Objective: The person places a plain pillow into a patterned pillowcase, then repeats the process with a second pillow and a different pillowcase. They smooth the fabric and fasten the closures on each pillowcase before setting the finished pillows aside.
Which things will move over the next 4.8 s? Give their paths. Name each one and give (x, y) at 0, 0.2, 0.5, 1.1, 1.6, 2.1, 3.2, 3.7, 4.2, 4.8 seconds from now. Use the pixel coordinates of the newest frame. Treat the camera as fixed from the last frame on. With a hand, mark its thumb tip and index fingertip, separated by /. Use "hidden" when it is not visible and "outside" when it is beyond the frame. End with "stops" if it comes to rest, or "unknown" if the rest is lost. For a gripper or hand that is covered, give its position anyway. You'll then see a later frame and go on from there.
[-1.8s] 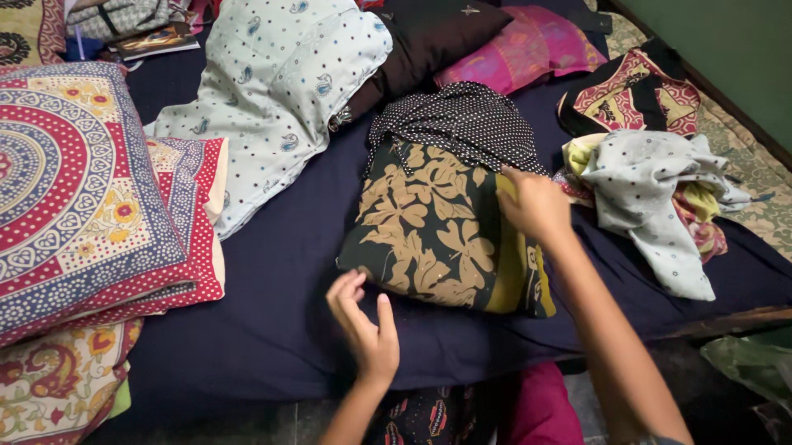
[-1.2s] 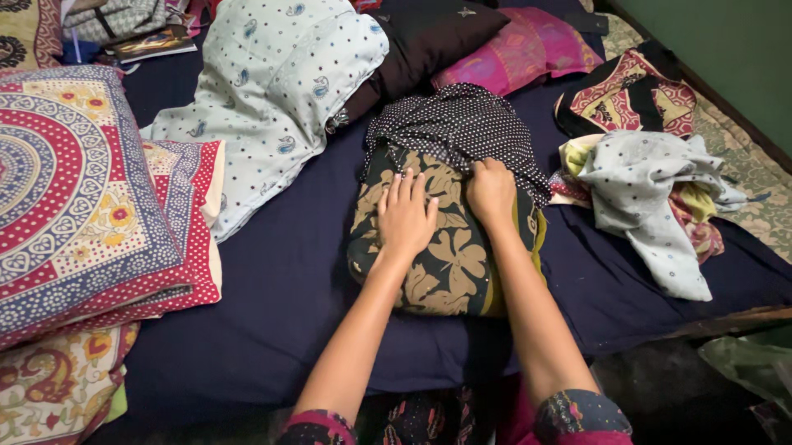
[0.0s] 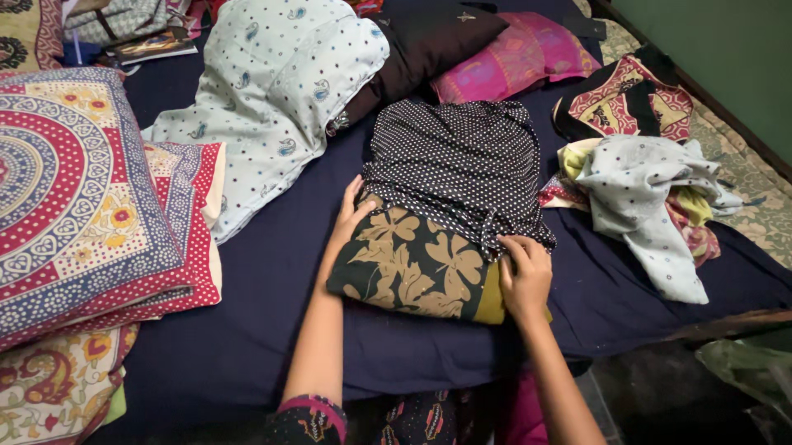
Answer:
black polka-dot pillowcase: (455, 171) (454, 171) (454, 171) (446, 179) (439, 191) (441, 185) (438, 170) (445, 201) (448, 202) (450, 206)
black and tan floral pillow: (423, 260) (422, 260) (422, 259) (431, 284) (424, 294) (440, 269) (436, 244) (396, 291) (401, 293) (433, 296)
left hand: (371, 202)/(363, 178) (369, 190)/(367, 180) (361, 186)/(364, 186) (354, 264)/(357, 252) (473, 340)/(478, 298) (437, 272)/(433, 253) (418, 257)/(406, 224) (455, 276)/(454, 293) (396, 312)/(366, 301) (399, 285)/(396, 274)
right hand: (507, 256)/(505, 238) (509, 256)/(505, 240) (510, 255)/(507, 242) (536, 260)/(535, 250) (531, 274)/(528, 264) (551, 280)/(567, 253) (503, 255)/(511, 240) (541, 328)/(540, 317) (463, 300)/(470, 278) (364, 243)/(365, 244)

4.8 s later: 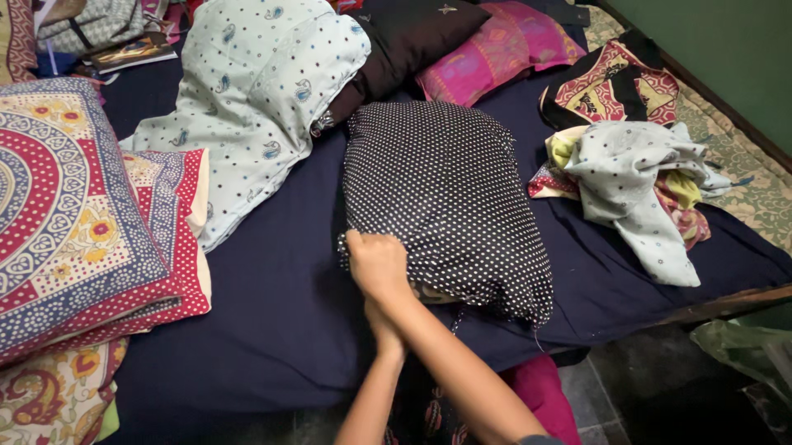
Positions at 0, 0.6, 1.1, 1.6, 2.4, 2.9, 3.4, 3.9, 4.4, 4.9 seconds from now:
black polka-dot pillowcase: (442, 204) (439, 207) (443, 200) (446, 188) (451, 210) (457, 211) (453, 205) stops
black and tan floral pillow: (429, 294) hidden hidden (436, 260) (453, 309) (449, 311) (444, 281) (444, 294) stops
left hand: (395, 285)/(391, 274) (393, 275)/(389, 269) (425, 294)/(400, 303) (423, 268)/(416, 267) (420, 344)/(421, 342) (415, 326)/(384, 282) (404, 253)/(416, 218) (395, 286)/(381, 247) (407, 346)/(409, 352) (481, 315)/(465, 298)
right hand: (357, 245)/(358, 246) (400, 313)/(393, 285) (539, 284)/(548, 259) (559, 199)/(562, 171) (564, 311)/(567, 290) (472, 362)/(452, 334) (422, 297)/(417, 288) (412, 344)/(415, 336) (493, 340)/(495, 337) (497, 314)/(499, 308)

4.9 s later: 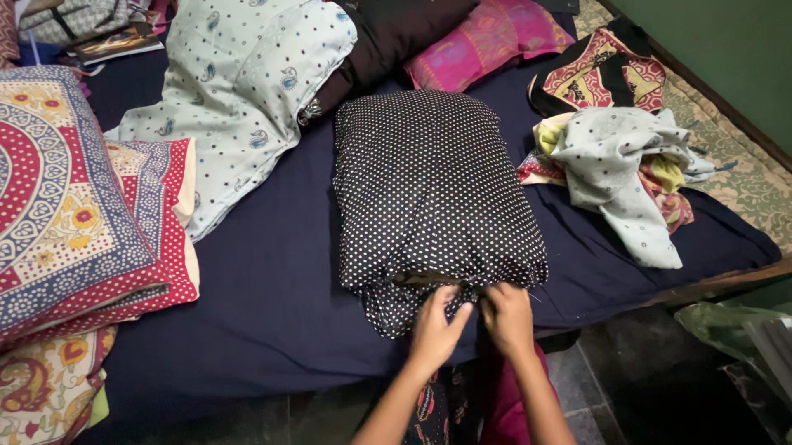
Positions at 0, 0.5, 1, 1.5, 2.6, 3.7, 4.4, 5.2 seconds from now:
black polka-dot pillowcase: (436, 198) (438, 199) (436, 200) (438, 200) (434, 199) (434, 167) stops
left hand: (466, 303)/(452, 286) (462, 302)/(473, 302) (463, 304)/(471, 308) (494, 319)/(502, 317) (471, 307)/(469, 303) (464, 230)/(464, 231) (469, 218)/(471, 221) (473, 248)/(471, 243)
right hand: (484, 302)/(486, 296) (491, 327)/(497, 318) (472, 336)/(484, 318) (508, 342)/(503, 333) (478, 289)/(478, 287) (472, 238)/(471, 217) (475, 218)/(480, 218) (517, 233)/(513, 245)

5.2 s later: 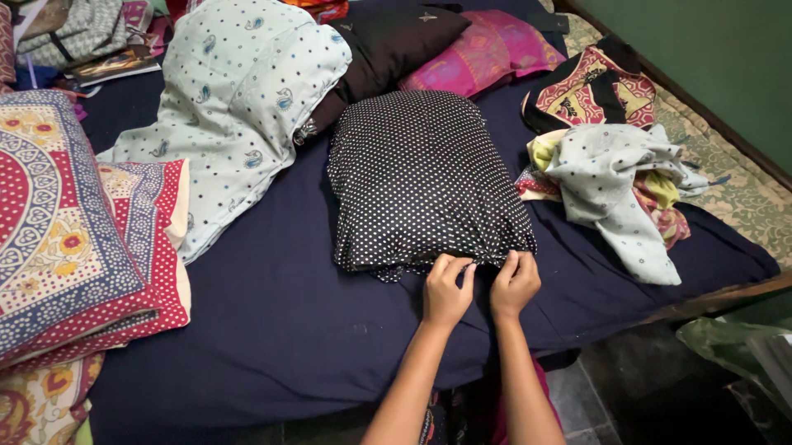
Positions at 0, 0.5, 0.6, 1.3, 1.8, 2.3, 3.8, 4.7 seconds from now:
left hand: (471, 266)/(469, 261) (466, 265)/(460, 268) (464, 262)/(462, 268) (473, 270)/(474, 270) (470, 265)/(467, 269) (469, 267)/(469, 268) (474, 275)/(477, 275) (394, 277)/(382, 271)
right hand: (514, 251)/(511, 262) (477, 262)/(484, 269) (475, 265)/(482, 270) (478, 263)/(480, 263) (476, 269)/(478, 261) (477, 270)/(475, 263) (485, 272)/(492, 279) (482, 271)/(486, 265)

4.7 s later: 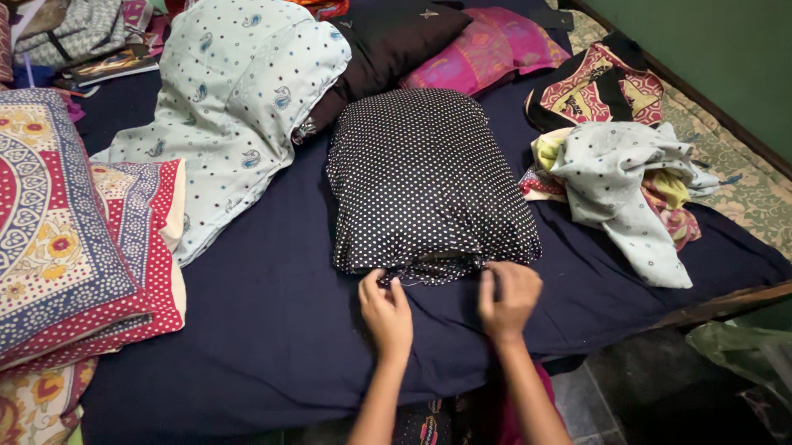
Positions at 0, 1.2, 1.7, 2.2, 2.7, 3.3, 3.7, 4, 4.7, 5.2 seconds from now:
left hand: (395, 279)/(384, 273) (372, 279)/(381, 275) (386, 284)/(395, 278) (405, 293)/(415, 287) (423, 292)/(413, 281) (424, 293)/(422, 284) (419, 293)/(424, 288) (421, 293)/(426, 290) (389, 284)/(390, 280) (408, 299)/(416, 307)
right hand: (486, 272)/(489, 267) (412, 293)/(410, 283) (407, 316)/(408, 312) (409, 307)/(404, 296) (423, 272)/(433, 273) (423, 273)/(430, 271) (438, 278)/(448, 273) (427, 300)/(432, 290) (458, 271)/(460, 282) (436, 325)/(439, 328)

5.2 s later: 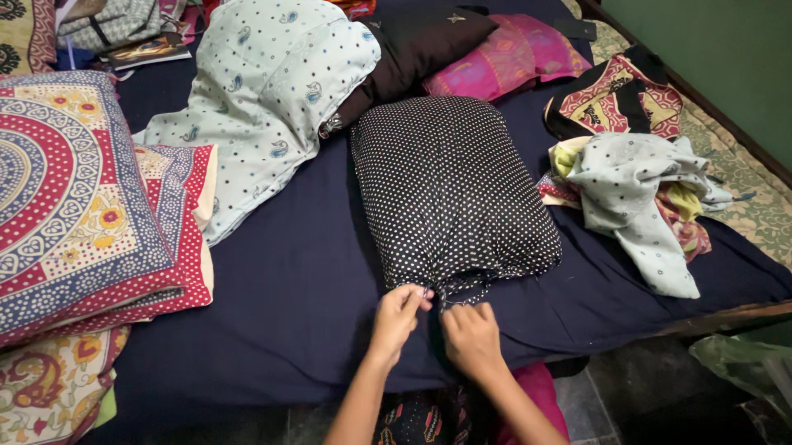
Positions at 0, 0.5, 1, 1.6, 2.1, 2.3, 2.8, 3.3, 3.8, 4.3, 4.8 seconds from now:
left hand: (420, 291)/(427, 300) (429, 288)/(430, 284) (429, 282)/(426, 283) (422, 281)/(418, 285) (419, 281)/(416, 282) (420, 284)/(418, 282) (418, 284)/(413, 281) (427, 287)/(426, 277) (438, 300)/(438, 297) (437, 294)/(435, 291) (434, 294)/(435, 288)
right hand: (447, 317)/(450, 320) (445, 304)/(440, 291) (434, 287)/(436, 283) (426, 272)/(431, 275) (435, 282)/(437, 275) (435, 285)/(432, 273) (428, 285)/(426, 278) (435, 284)/(435, 276) (446, 275)/(442, 267) (450, 302)/(449, 290) (451, 291)/(451, 289)

